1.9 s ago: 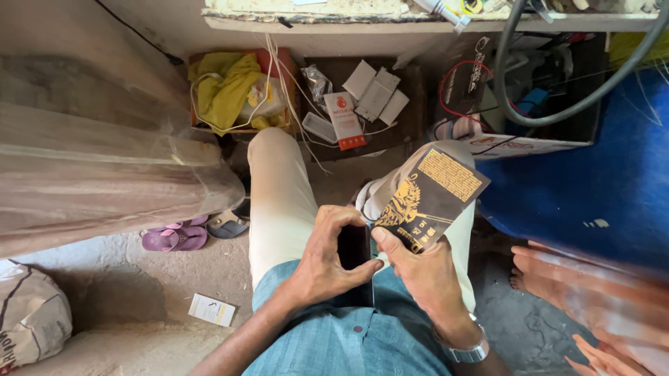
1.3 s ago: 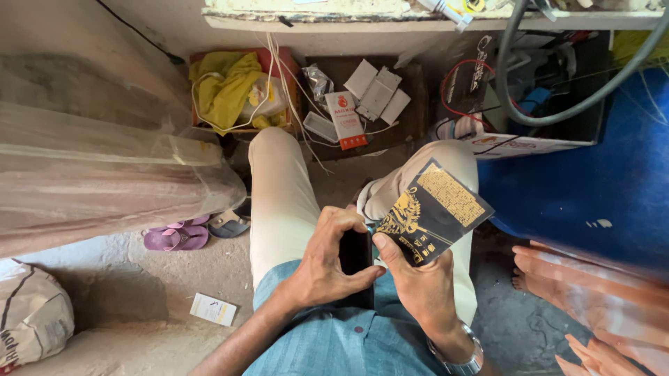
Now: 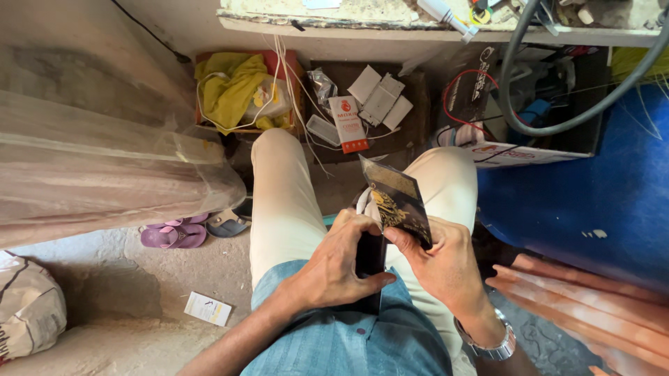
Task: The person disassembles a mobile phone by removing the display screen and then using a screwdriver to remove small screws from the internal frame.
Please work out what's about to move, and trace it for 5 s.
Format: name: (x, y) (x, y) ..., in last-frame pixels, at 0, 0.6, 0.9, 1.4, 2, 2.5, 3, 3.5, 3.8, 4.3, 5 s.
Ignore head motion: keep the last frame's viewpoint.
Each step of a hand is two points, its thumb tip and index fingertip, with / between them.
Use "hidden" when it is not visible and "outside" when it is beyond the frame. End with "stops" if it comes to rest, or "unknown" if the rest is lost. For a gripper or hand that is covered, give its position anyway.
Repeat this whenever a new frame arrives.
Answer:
black smartphone with blue edge: (369, 266) (371, 260) (388, 249) (388, 262) (379, 280) (379, 284) (380, 284) (380, 285) (381, 288) (369, 252) (373, 248)
black and gold plastic pry card: (398, 202) (405, 200) (477, 213) (456, 238) (443, 263) (436, 261) (435, 257) (425, 254) (422, 251) (478, 240) (467, 183)
left hand: (389, 281)/(377, 229) (396, 274)/(371, 210) (403, 272)/(377, 200) (395, 288)/(391, 222) (391, 302)/(385, 244) (392, 305)/(382, 249) (396, 304)/(383, 252) (397, 308)/(384, 254) (398, 314)/(389, 257) (397, 259)/(383, 215) (402, 226)/(377, 199)
right hand: (388, 232)/(398, 228) (395, 229)/(402, 224) (422, 247)/(428, 254) (419, 264)/(417, 272) (404, 288)/(407, 298) (403, 283)/(402, 295) (402, 281)/(401, 297) (400, 278)/(399, 288) (401, 271)/(399, 288) (432, 255)/(424, 256) (415, 211)/(410, 205)

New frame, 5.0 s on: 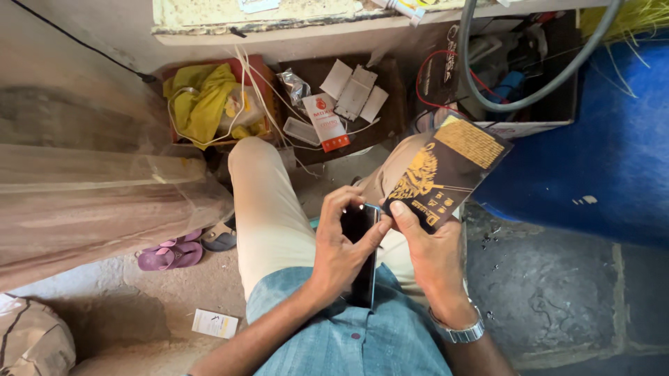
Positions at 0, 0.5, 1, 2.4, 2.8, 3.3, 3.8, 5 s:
black smartphone with blue edge: (360, 251) (358, 253) (358, 270) (355, 277) (355, 278) (355, 284) (359, 288) (355, 277)
black and gold plastic pry card: (446, 173) (435, 183) (427, 193) (420, 190) (426, 200) (412, 199) (423, 212) (405, 278)
left hand: (386, 225)/(358, 201) (381, 236)/(363, 211) (380, 251)/(365, 217) (380, 261)/(371, 227) (376, 262)/(365, 226) (376, 265)/(366, 231) (376, 274)/(365, 237) (370, 261)/(358, 232)
right hand: (397, 208)/(392, 202) (386, 216)/(382, 217) (383, 226)/(381, 227) (382, 230)/(377, 229) (380, 235)/(378, 231) (377, 238)/(377, 239) (379, 250)/(381, 240) (375, 314)/(381, 310)

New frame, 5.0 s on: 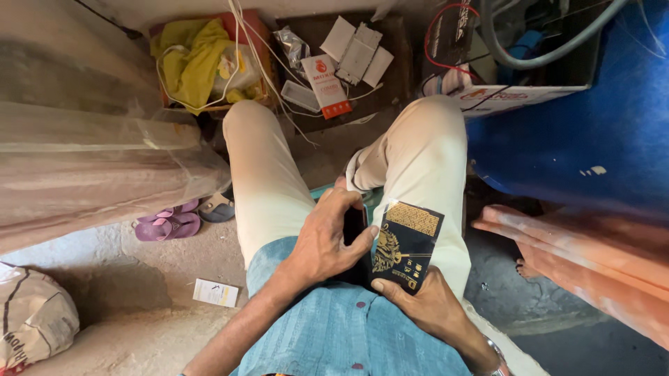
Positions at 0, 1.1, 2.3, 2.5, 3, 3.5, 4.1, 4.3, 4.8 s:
black smartphone with blue edge: (355, 245) (351, 239) (367, 253) (366, 253) (370, 241) (382, 230) (387, 232) stops
black and gold plastic pry card: (406, 247) (403, 212) (396, 173) (406, 184) (411, 178) (436, 179) (440, 185) (444, 176) (442, 177)
left hand: (371, 229)/(358, 200) (358, 209)/(341, 188) (356, 222)/(360, 203) (358, 222)/(359, 199) (362, 224)/(348, 162) (397, 260)/(363, 177) (398, 262)/(367, 177) stops
right hand: (376, 282)/(381, 278) (373, 247)/(377, 265) (375, 206)/(379, 202) (379, 219)/(383, 228) (399, 210)/(393, 213) (418, 203)/(412, 204) (419, 206)/(417, 202) (425, 197)/(419, 196) (424, 197)/(416, 198)

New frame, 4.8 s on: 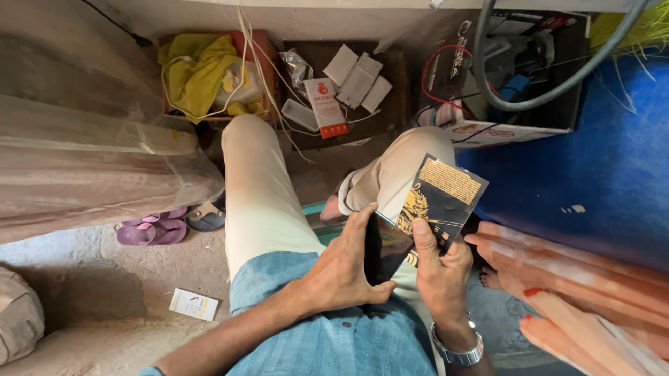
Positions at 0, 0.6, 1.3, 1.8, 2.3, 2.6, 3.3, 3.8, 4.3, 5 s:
black smartphone with blue edge: (385, 256) (385, 259) (381, 263) (379, 270) (377, 271) (377, 270) (374, 276) (375, 277) (380, 271) (376, 267)
black and gold plastic pry card: (440, 207) (442, 214) (439, 230) (453, 245) (458, 256) (462, 244) (454, 239) (450, 238) (452, 236) (447, 254)
left hand: (391, 290)/(371, 202) (392, 292)/(377, 203) (387, 297)/(376, 206) (385, 304)/(377, 214) (385, 305)/(374, 214) (390, 261)/(386, 227) (378, 232)/(384, 240) (380, 234)/(387, 240) (382, 265)/(386, 223) (389, 303)/(383, 209)
right hand: (421, 224)/(413, 225) (418, 229)/(414, 227) (415, 245)/(414, 244) (418, 263)/(414, 265) (420, 268)/(423, 261) (425, 268)/(419, 270) (417, 265)/(415, 271) (415, 265)/(412, 264) (417, 265)/(415, 270) (408, 277)/(414, 263)

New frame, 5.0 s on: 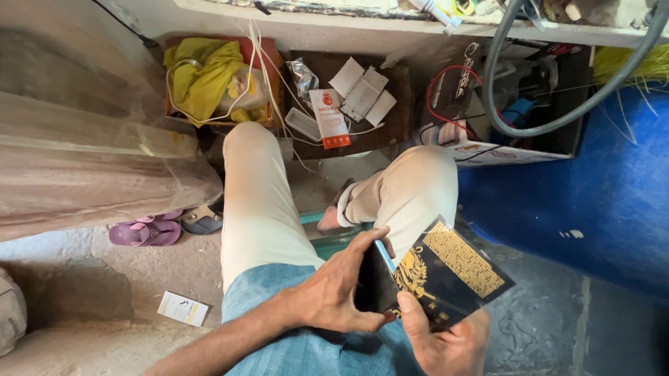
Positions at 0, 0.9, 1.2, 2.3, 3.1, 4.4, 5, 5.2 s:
black smartphone with blue edge: (374, 284) (373, 284) (369, 292) (366, 296) (366, 274) (375, 272) (384, 267) (386, 273)
black and gold plastic pry card: (447, 276) (449, 276) (444, 258) (443, 257) (445, 246) (449, 241) (453, 240) (456, 246)
left hand: (386, 322)/(385, 226) (386, 324)/(385, 227) (383, 277)/(388, 254) (373, 272)/(382, 251) (325, 176)/(339, 184) outside (393, 303)/(379, 216) (394, 307)/(385, 222)
right hand: (407, 297)/(413, 283) (406, 295)/(415, 281) (407, 282)/(407, 278) (405, 278)/(405, 280) (410, 268)/(413, 260) (418, 263)/(419, 253) (418, 261)/(413, 256) (421, 265)/(416, 258)

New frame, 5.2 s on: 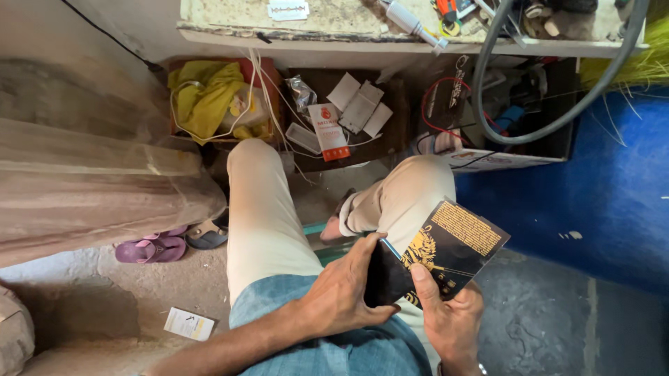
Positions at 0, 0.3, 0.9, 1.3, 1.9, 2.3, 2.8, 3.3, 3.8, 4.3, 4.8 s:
black smartphone with blue edge: (385, 280) (386, 281) (381, 280) (382, 282) (386, 285) (387, 285) (395, 283) (396, 280) (401, 290) stops
black and gold plastic pry card: (453, 251) (455, 255) (449, 257) (448, 256) (442, 254) (440, 252) (452, 242) (449, 236) (450, 244) (454, 252) (450, 246)
left hand: (394, 313)/(382, 230) (392, 316)/(386, 234) (391, 311)/(382, 233) (392, 312)/(383, 236) (393, 315)/(387, 241) (395, 315)/(387, 241) (399, 312)/(394, 237) (397, 310)/(394, 238) (397, 318)/(400, 248) stops
right hand: (419, 270)/(414, 264) (420, 275)/(418, 269) (416, 274)/(412, 279) (417, 271)/(415, 266) (413, 265)/(412, 262) (412, 267)/(411, 264) (421, 256)/(418, 249) (421, 254)/(416, 252) (425, 262)/(420, 257) (424, 273)/(423, 284) (422, 267)/(421, 277)

